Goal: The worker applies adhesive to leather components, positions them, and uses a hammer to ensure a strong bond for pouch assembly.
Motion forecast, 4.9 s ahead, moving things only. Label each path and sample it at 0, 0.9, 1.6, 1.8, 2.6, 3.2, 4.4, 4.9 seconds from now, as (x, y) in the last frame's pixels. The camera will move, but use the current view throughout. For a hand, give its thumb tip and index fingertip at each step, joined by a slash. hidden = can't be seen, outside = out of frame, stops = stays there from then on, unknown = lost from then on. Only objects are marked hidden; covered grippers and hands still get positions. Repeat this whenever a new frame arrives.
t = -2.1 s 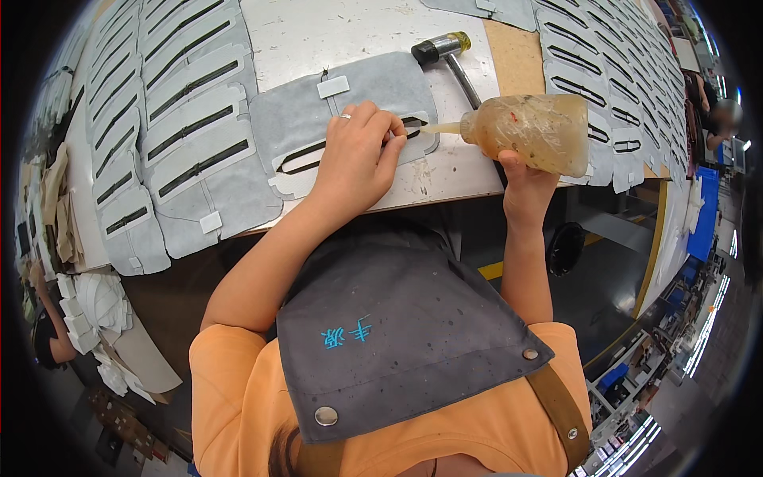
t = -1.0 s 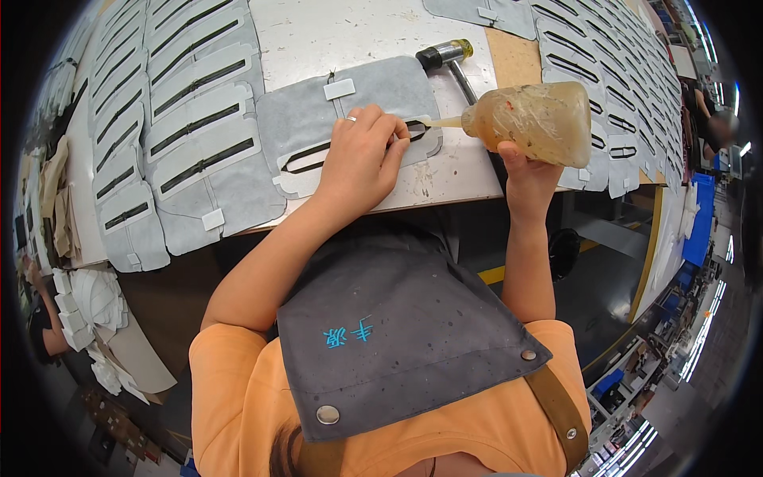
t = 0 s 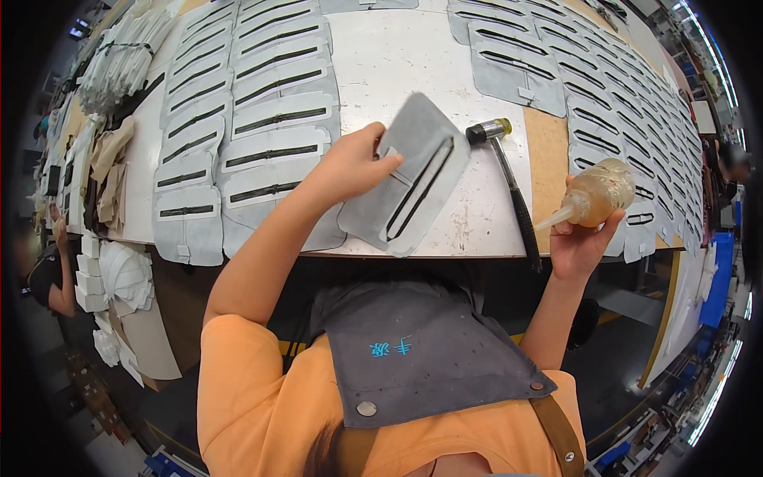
translucent glue squeeze bottle: (595, 194) (541, 185) (553, 175) (546, 174) (604, 174) (574, 197) stops
grey slotted leather panel: (405, 175) (402, 219) (404, 220) (404, 220) (407, 222) (517, 107) hidden (529, 103)
grey slotted leather panel: hidden hidden hidden hidden hidden hidden (377, 26) (407, 203)
left hand: (394, 167)/(380, 150) (435, 213)/(436, 199) (435, 210)/(438, 199) (434, 209)/(439, 199) (436, 209)/(438, 204) (435, 134)/(443, 122) (429, 201)/(439, 188) (432, 211)/(439, 189)
right hand: (623, 213)/(588, 174) (524, 199)/(534, 173) (563, 189)/(541, 169) (535, 187)/(540, 164) (591, 181)/(608, 166) (562, 104)/(564, 86) (440, 43)/(425, 31) (459, 177)/(470, 164)

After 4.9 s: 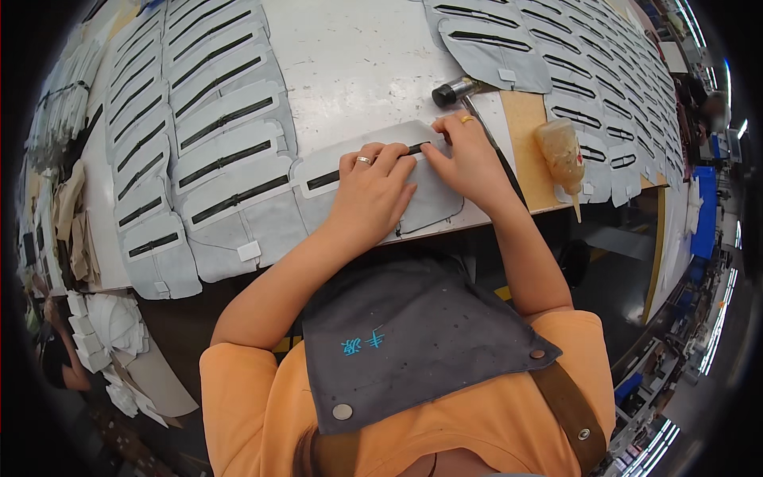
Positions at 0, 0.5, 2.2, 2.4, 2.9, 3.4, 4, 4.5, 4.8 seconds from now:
grey slotted leather panel: (379, 185) (382, 192) (397, 191) (397, 192) (396, 192) (397, 189) (386, 177) stops
left hand: (407, 189)/(411, 165) (414, 193)/(426, 164) (328, 165)/(332, 148) (325, 166)/(329, 149) (326, 166)/(329, 148) (324, 166)/(326, 148) (396, 198)/(410, 170) (410, 161)/(424, 145) (401, 170)/(427, 153)
right hand: (429, 147)/(439, 131) (437, 155)/(430, 131) (358, 202)/(345, 183) (357, 204)/(343, 183) (366, 204)/(340, 180) (381, 181)/(358, 161) (407, 106)/(412, 88) (451, 161)/(447, 140) (450, 163)/(447, 147)

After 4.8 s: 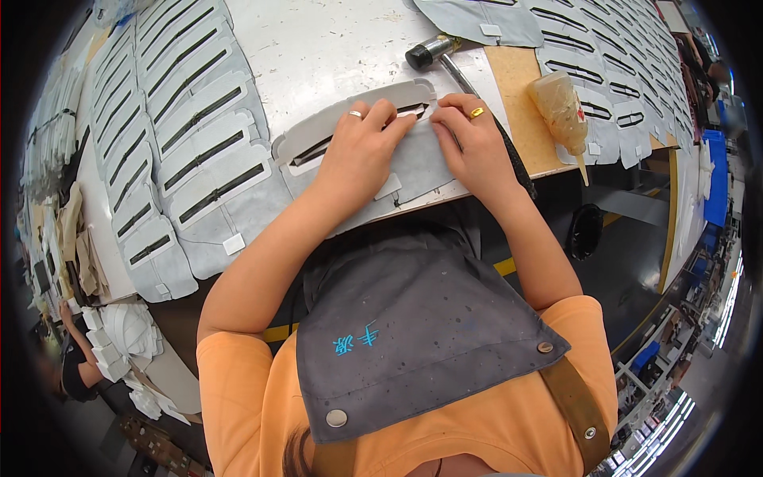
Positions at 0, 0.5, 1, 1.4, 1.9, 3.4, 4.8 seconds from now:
black-handled mallet: (465, 87) (465, 87) (465, 87) (465, 87) (465, 87) (465, 87) (480, 92)
left hand: (386, 140)/(412, 119) (368, 146)/(386, 129) (367, 150)/(380, 131) (344, 157)/(354, 142) (344, 165)/(363, 140) (299, 198)/(310, 177) (342, 181)/(364, 159)
right hand: (438, 128)/(433, 111) (421, 138)/(411, 113) (397, 142)/(392, 119) (386, 143)/(376, 135) (396, 152)/(375, 143) (389, 158)/(361, 147) (487, 108)/(482, 81)

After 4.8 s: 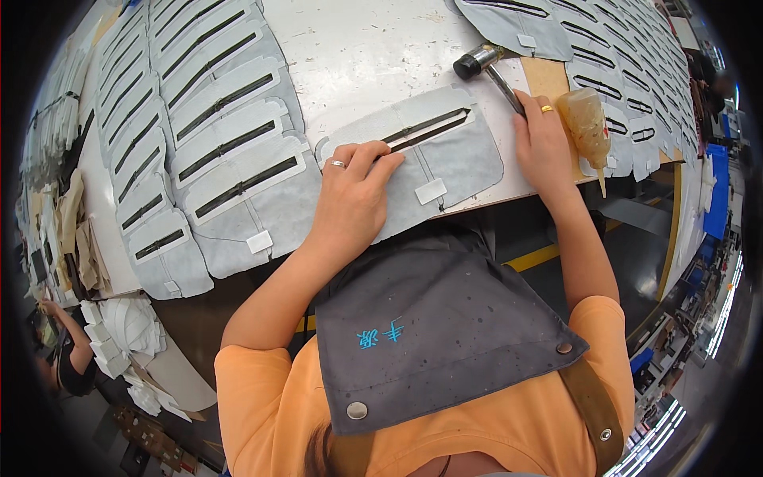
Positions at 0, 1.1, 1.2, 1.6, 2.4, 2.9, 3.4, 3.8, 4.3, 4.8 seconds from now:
black-handled mallet: (514, 101) (538, 114) (536, 120) stops
grey slotted leather panel: (412, 161) (408, 110) (363, 96) (379, 122) (380, 129) (383, 126) (383, 127) (383, 130) stops
left hand: (374, 180)/(399, 159) (374, 134)/(359, 129) (383, 155)/(375, 161) (368, 162)/(372, 146) (397, 171)/(404, 145) (417, 155)/(436, 145) (392, 163)/(406, 148) (401, 166)/(416, 155) (373, 176)/(387, 162) (374, 189)/(390, 166)
right hand: (517, 117)/(515, 90) (538, 123)/(538, 90) (531, 125)/(530, 95) (429, 159)/(405, 138) (461, 146)/(457, 127) (461, 154)/(454, 139) (442, 162)/(435, 140) (439, 161)/(430, 144) (409, 171)/(405, 159) (423, 178)/(407, 159)

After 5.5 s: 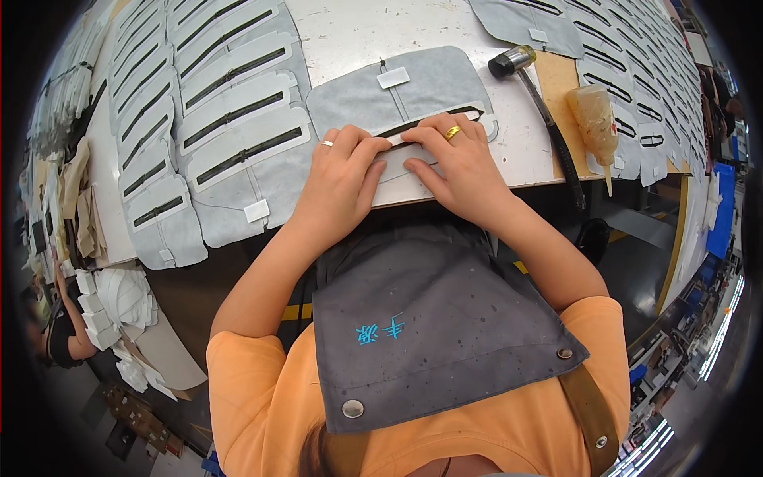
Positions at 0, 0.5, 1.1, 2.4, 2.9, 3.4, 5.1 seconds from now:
translucent glue squeeze bottle: (593, 123) (593, 123) (593, 123) (629, 124) (577, 136) (560, 149) (567, 146)
black-handled mallet: (542, 112) (542, 112) (554, 129) (532, 94) stops
grey slotted leather panel: (401, 113) (401, 116) (402, 112) (381, 125) stops
left hand: (377, 164)/(388, 145) (349, 188)/(354, 171) (399, 190)/(418, 165) (429, 161)/(435, 144) (431, 155)/(428, 148) stops
right hand: (413, 163)/(408, 142) (418, 170)/(391, 161) (539, 158)/(542, 108) (639, 117)/(613, 105) (587, 159)/(566, 120) (538, 170)/(561, 125) (545, 167)/(560, 119)

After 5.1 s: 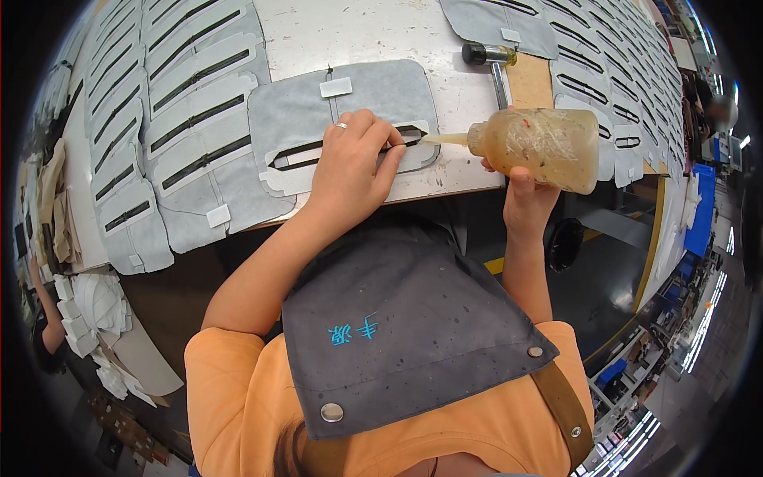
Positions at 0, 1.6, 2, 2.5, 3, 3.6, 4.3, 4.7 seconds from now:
translucent glue squeeze bottle: (536, 148) (533, 102) (545, 133) (523, 127) (610, 140) (530, 123) (515, 146) (539, 123)
grey slotted leather panel: (343, 125) (343, 125) (343, 125) (343, 125) (345, 110) (339, 162) stops
left hand: (397, 151)/(393, 148) (399, 148)/(396, 147) (399, 151)/(393, 149) (395, 150)/(393, 144) (320, 120)/(307, 98) (384, 178)/(392, 164) (383, 153)/(381, 141) (382, 153)/(381, 141)
right hand: (511, 169)/(530, 120) (498, 127)/(515, 87) (538, 152)/(534, 115) (533, 144)/(514, 112) (647, 172)/(596, 110) (521, 139)/(516, 103) (487, 170)/(511, 123) (577, 134)/(514, 104)

